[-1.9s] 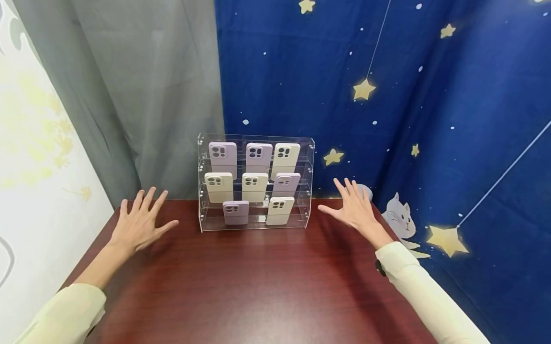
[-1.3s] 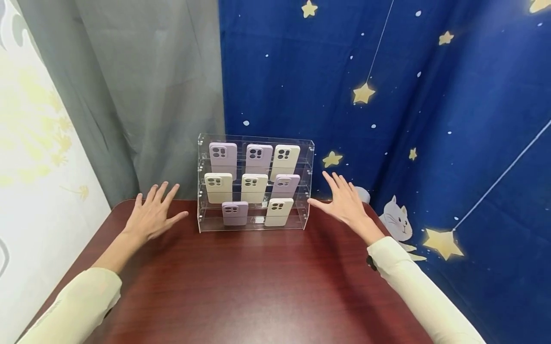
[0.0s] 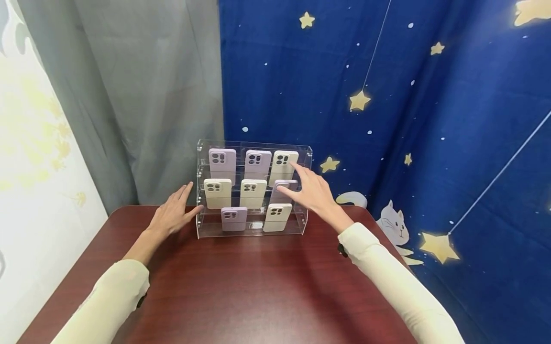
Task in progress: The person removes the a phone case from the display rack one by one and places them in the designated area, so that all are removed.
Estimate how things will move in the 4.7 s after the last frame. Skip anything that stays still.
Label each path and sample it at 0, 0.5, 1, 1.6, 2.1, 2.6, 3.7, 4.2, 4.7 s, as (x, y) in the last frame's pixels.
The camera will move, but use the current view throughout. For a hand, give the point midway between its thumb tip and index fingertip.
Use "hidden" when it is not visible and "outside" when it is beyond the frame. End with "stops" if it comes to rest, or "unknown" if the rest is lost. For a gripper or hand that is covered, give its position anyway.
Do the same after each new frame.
right hand: (280, 174) (267, 172) (256, 169) (245, 167) (239, 166) (235, 163) (228, 158) (228, 155) (228, 148)

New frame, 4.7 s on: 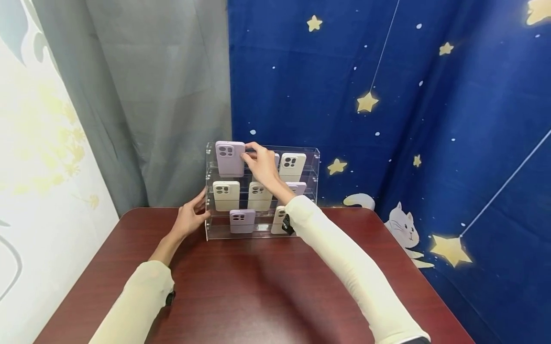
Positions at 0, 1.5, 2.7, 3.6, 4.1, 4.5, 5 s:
purple phone case: (231, 160) (230, 179) (226, 217) (219, 245) (217, 252) stops
right hand: (237, 151) (239, 162) (233, 196) (225, 223) (224, 230) stops

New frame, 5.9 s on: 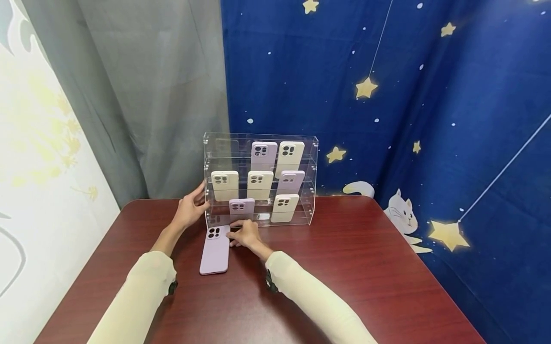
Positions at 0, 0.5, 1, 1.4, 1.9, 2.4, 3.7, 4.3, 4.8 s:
right hand: (221, 231) (222, 233) (223, 232) (231, 226) (244, 214) (254, 199) (272, 154) (269, 151) (268, 149)

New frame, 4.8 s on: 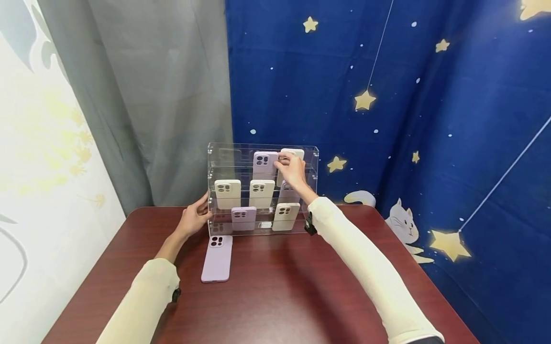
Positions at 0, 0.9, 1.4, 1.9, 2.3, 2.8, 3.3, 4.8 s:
purple phone case: (264, 167) (264, 159) (262, 154) (261, 156) (257, 159) (253, 168) (250, 181) (248, 223)
right hand: (270, 158) (270, 150) (270, 144) (269, 145) (265, 147) (261, 157) (258, 167) (254, 206)

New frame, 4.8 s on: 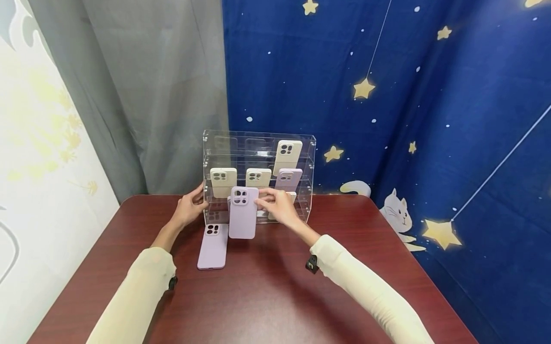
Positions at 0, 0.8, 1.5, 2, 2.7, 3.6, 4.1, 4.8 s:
purple phone case: (244, 213) (242, 228) (240, 238) (239, 242) stops
right hand: (250, 197) (248, 212) (246, 221) (246, 226) (244, 228) (244, 230) (244, 230) (249, 226)

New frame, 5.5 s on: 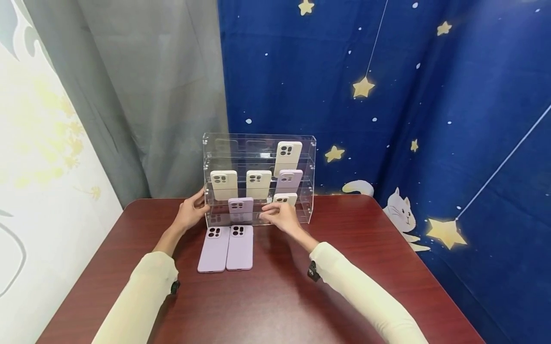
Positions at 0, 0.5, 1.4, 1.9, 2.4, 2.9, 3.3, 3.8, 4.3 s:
right hand: (256, 213) (261, 201) (273, 175) (282, 164) (289, 158) (295, 154) (295, 153) (293, 153) (291, 148)

